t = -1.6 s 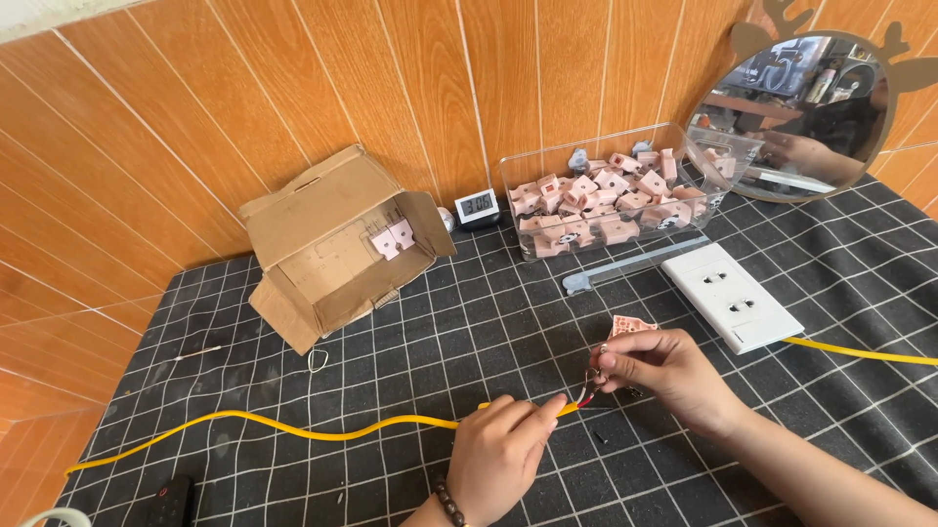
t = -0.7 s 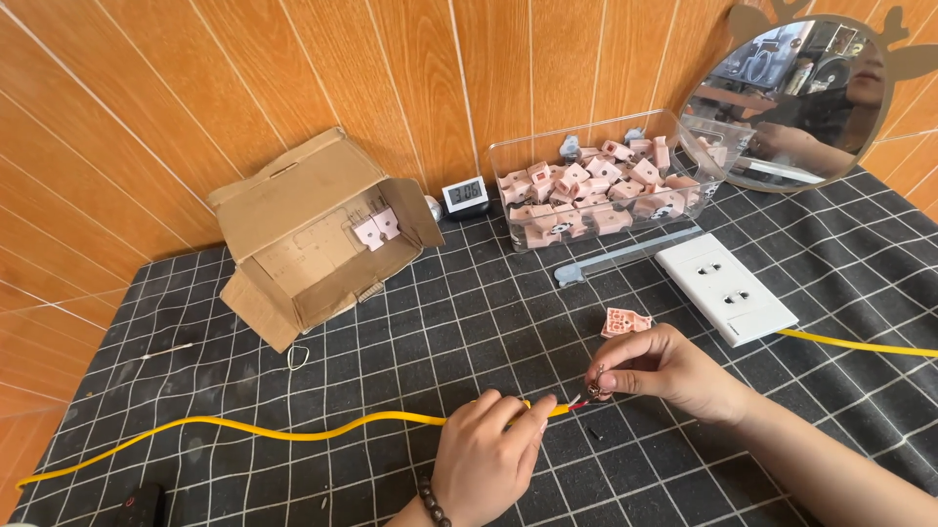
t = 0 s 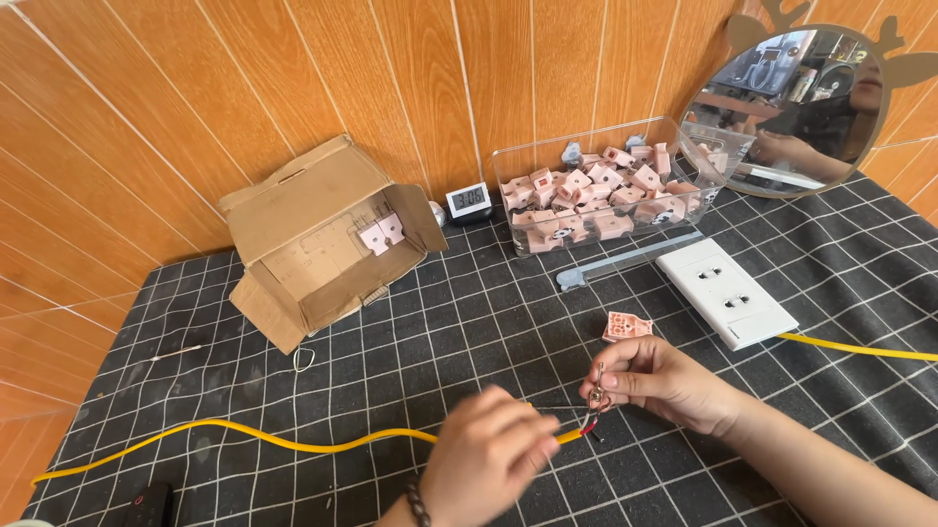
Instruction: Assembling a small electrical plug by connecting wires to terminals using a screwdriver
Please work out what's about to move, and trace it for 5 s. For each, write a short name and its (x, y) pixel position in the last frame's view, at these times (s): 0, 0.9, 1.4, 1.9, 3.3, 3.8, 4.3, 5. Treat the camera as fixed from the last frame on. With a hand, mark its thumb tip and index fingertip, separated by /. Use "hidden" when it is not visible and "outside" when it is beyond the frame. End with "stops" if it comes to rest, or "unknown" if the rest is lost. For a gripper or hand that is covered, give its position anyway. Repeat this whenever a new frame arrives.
yellow and blue screwdriver: (513, 410) (479, 365) (496, 387) (508, 388) (515, 396) (500, 384) (511, 466) (510, 464)
metal plug prong: (596, 392) (593, 357) (591, 362) (591, 361) (591, 363) (592, 362) (588, 366) (578, 355)
left hand: (554, 437)/(554, 421) (468, 372)/(467, 362) (486, 383)/(489, 391) (496, 405)/(512, 404) (509, 409)/(514, 394) (475, 392)/(502, 372) (533, 433)/(541, 414) (530, 429)/(538, 411)
right hand: (603, 383)/(592, 380) (599, 355)/(591, 358) (599, 358)/(588, 359) (601, 357)/(590, 357) (600, 359)/(595, 360) (597, 360)/(590, 363) (601, 360)/(585, 342) (587, 384)/(573, 374)

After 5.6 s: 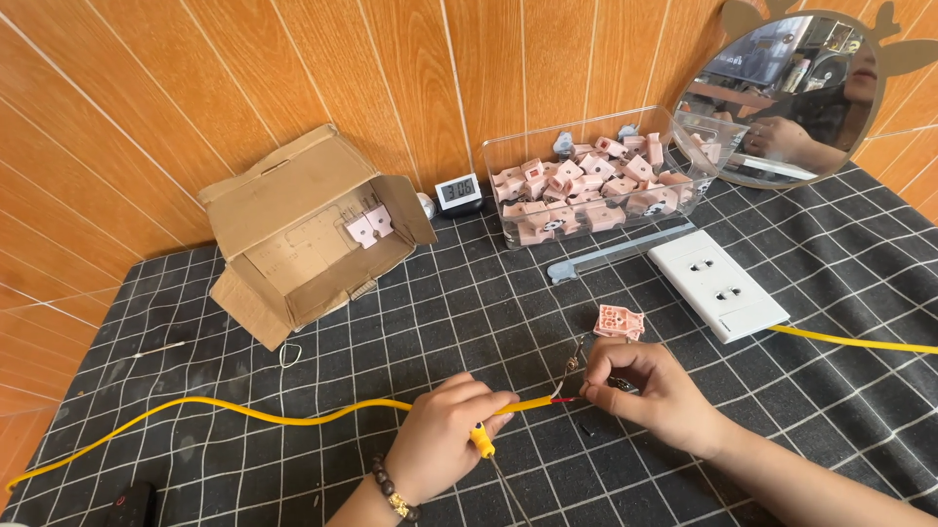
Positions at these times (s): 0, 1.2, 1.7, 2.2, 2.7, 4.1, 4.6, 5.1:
yellow and blue screwdriver: (485, 445) (492, 451) (498, 458) (497, 459) (488, 445) (494, 394) (513, 398) (501, 395)
metal plug prong: (573, 359) (562, 351) (569, 349) (572, 355) (562, 342) stops
metal plug prong: (621, 385) hidden (578, 358) (578, 371) (587, 363) (581, 361) stops
left hand: (510, 417)/(515, 402) (513, 423)/(517, 408) (523, 428)/(525, 420) (525, 432)/(527, 424) (518, 420)/(520, 412) (489, 396)/(494, 387) (507, 418)/(509, 389) (501, 408)/(499, 382)
right hand: (583, 392)/(595, 400) (593, 378)/(591, 375) (587, 364)/(578, 362) (588, 370)/(576, 366) (594, 356)/(584, 363) (590, 359)/(574, 353) stops

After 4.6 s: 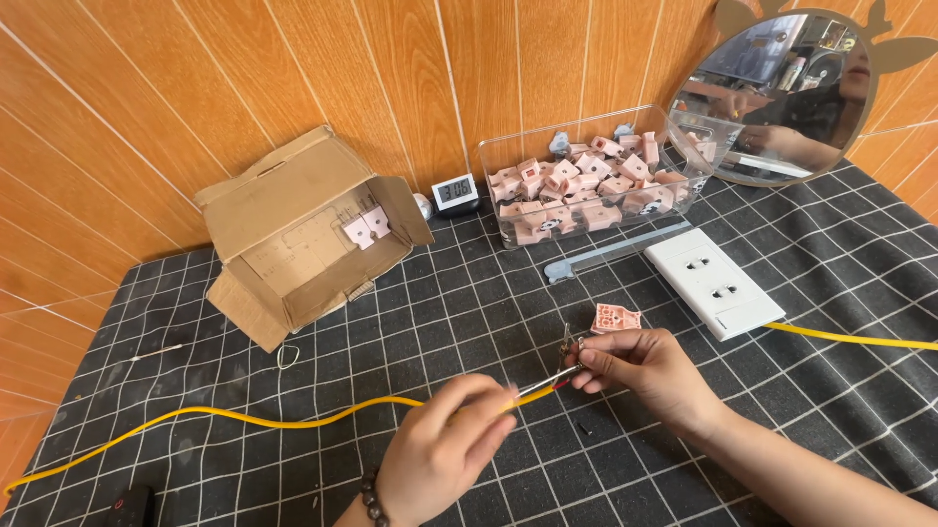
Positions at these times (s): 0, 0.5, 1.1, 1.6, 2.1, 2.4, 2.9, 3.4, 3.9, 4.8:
yellow electrical cable: (293, 425) (294, 422) (294, 423) (294, 422) (292, 432) (290, 433) (291, 434) (291, 435) (292, 438) (292, 455)
yellow and blue screwdriver: (510, 400) (498, 396) (509, 400) (462, 363) (459, 376) stops
metal plug prong: (566, 341) (567, 343) (568, 344) (566, 343) (562, 343) (540, 333) (547, 336) (549, 338) (545, 336) (568, 350)
metal plug prong: (579, 356) (577, 356) (579, 358) (575, 359) (577, 359) (541, 345) (549, 350) (549, 351) (545, 349) (576, 358)
pink plug housing base half: (608, 318) (608, 318) (608, 318) (608, 318) (608, 318) (608, 318) (623, 329) (599, 339) (601, 343) (576, 366)
left hand: (504, 419)/(506, 390) (499, 409)/(497, 383) (508, 414)/(512, 390) (466, 375)/(468, 356) (522, 418)/(529, 407) (519, 412)/(527, 405) (521, 415)/(526, 406) (521, 415)/(527, 406) (519, 415)/(527, 404) (510, 412)/(540, 389)
right hand: (583, 357)/(567, 354) (582, 354)/(568, 355) (585, 356)/(573, 361) (584, 354)/(571, 352) (588, 369)/(569, 354) (623, 318)/(613, 299) (633, 345)/(613, 320) (604, 333)/(569, 332) (589, 344)/(586, 340) (574, 385)/(551, 340)

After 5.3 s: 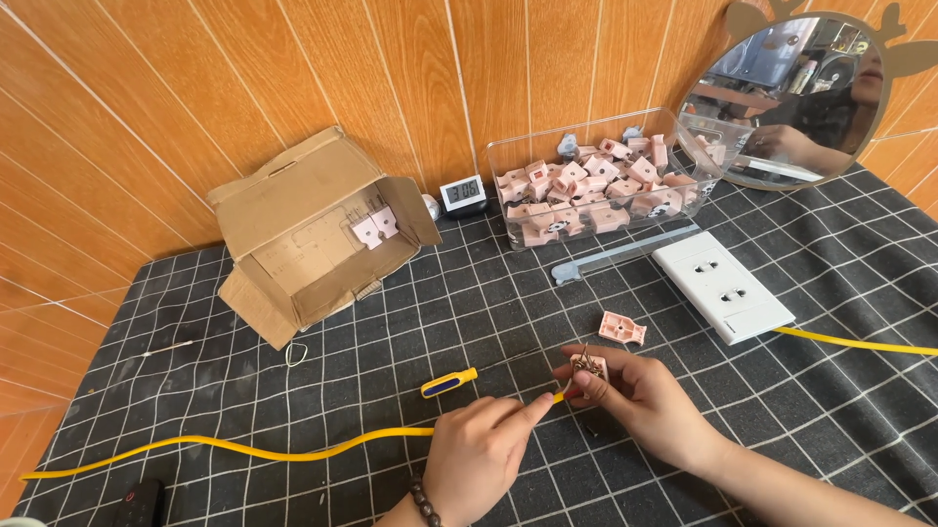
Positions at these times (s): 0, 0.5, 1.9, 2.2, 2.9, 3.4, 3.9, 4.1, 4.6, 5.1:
metal plug prong: (582, 360) (577, 355) (556, 417) (564, 396) (578, 356) (576, 365) (566, 363) (562, 370) hidden hidden
metal plug prong: (592, 366) (600, 351) (570, 402) (567, 409) (601, 354) (592, 364) (584, 363) (579, 371) hidden hidden
pink plug housing base half: (588, 372) (590, 370) (569, 432) (569, 435) (591, 378) (587, 386) (579, 386) (576, 391) (576, 419) (577, 395)
pink plug housing cover half: (621, 328) (621, 328) (621, 328) (621, 328) (621, 328) (621, 328) (621, 328) (621, 328) (599, 344) (578, 359)
left hand: (520, 419)/(550, 399) (528, 418)/(546, 387) (550, 413)/(560, 403) (549, 412)/(556, 405) (551, 426)/(550, 402) (546, 442)/(568, 420) (563, 445)/(572, 422) (566, 432)/(554, 425) (666, 338)/(626, 307) (566, 382)/(559, 369)
right hand: (578, 378)/(558, 353) (591, 358)/(560, 341) (563, 407)/(540, 434) (557, 426)/(536, 443) (582, 367)/(557, 372) (580, 375)/(557, 375) (568, 380)/(550, 384) (563, 386)/(549, 395) (573, 398)/(563, 413) (565, 386)/(547, 403)

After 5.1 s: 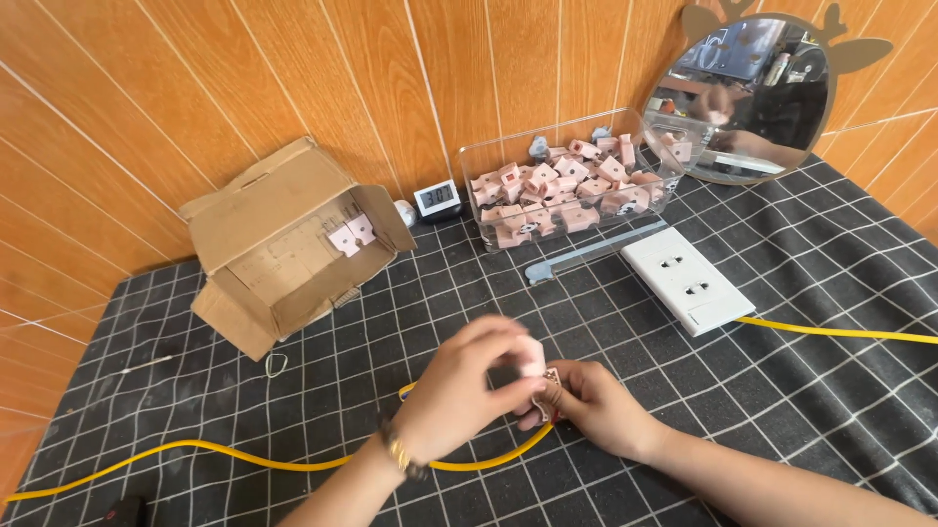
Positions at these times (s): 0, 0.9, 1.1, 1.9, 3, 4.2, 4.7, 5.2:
yellow electrical cable: (293, 467) (289, 467) (289, 469) (290, 466) (291, 462) (293, 445) stops
pink plug housing base half: (547, 392) (546, 391) (547, 392) (551, 393) (562, 390) (553, 354) (538, 383) (534, 398)
pink plug housing cover half: (529, 359) (491, 387) (510, 374) (537, 394) (553, 388) (552, 352) (532, 380) (526, 394)
left hand: (534, 380)/(528, 368) (496, 413)/(496, 371) (512, 405)/(509, 360) (535, 421)/(534, 385) (540, 421)/(552, 395) (542, 443)/(536, 463) (525, 399)/(530, 391) (526, 406)/(525, 377)
right hand: (537, 384)/(521, 401) (536, 380)/(520, 394) (536, 381)/(527, 401) (540, 408)/(523, 393) (543, 407)/(533, 381) (544, 369)/(533, 356) (530, 406)/(512, 373) (525, 421)/(511, 388)

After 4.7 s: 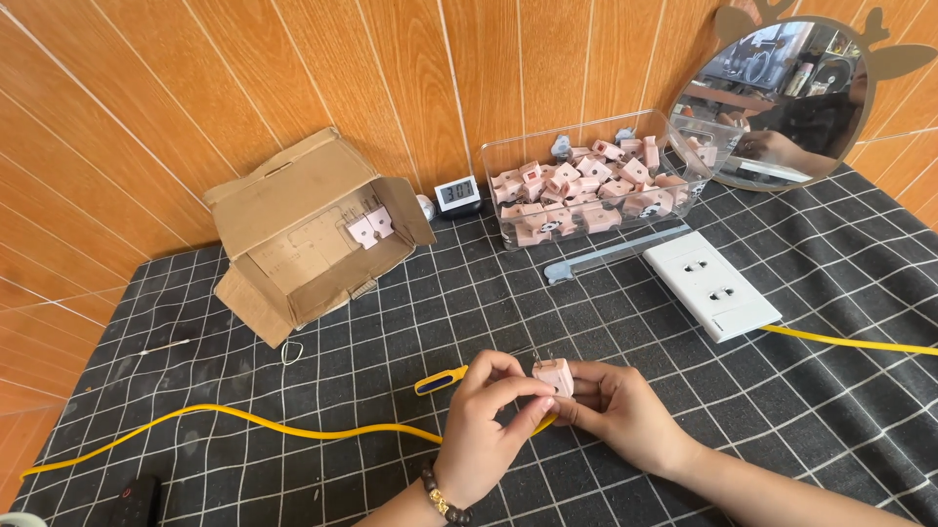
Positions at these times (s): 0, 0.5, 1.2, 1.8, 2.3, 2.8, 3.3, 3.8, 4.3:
yellow and blue screwdriver: (456, 375) (456, 375) (474, 341) (510, 387) (516, 395) (519, 401) (527, 408) (529, 413) (528, 397)
pink plug housing base half: (558, 382) (554, 397) (580, 348) (574, 353) (572, 353) (570, 355) (563, 361) stops
pink plug housing cover half: (553, 379) (547, 393) (577, 345) (571, 350) (570, 350) (567, 353) (558, 360) stops
small black screw: hidden hidden (579, 350) (571, 357) (568, 357) (565, 361) (558, 369) stops
left hand: (547, 398)/(552, 390) (546, 405)/(546, 376) (472, 348)/(471, 326) (517, 393)/(505, 381) (532, 400)/(508, 396) (533, 405)/(510, 408) (542, 431)/(529, 401) (532, 426)/(533, 402) (524, 416)/(520, 422)
right hand: (550, 406)/(531, 372) (544, 421)/(530, 386) (573, 359)/(560, 349) (566, 367)/(554, 353) (565, 368)/(554, 353) (561, 369)/(550, 355) (559, 378)/(547, 356) stops

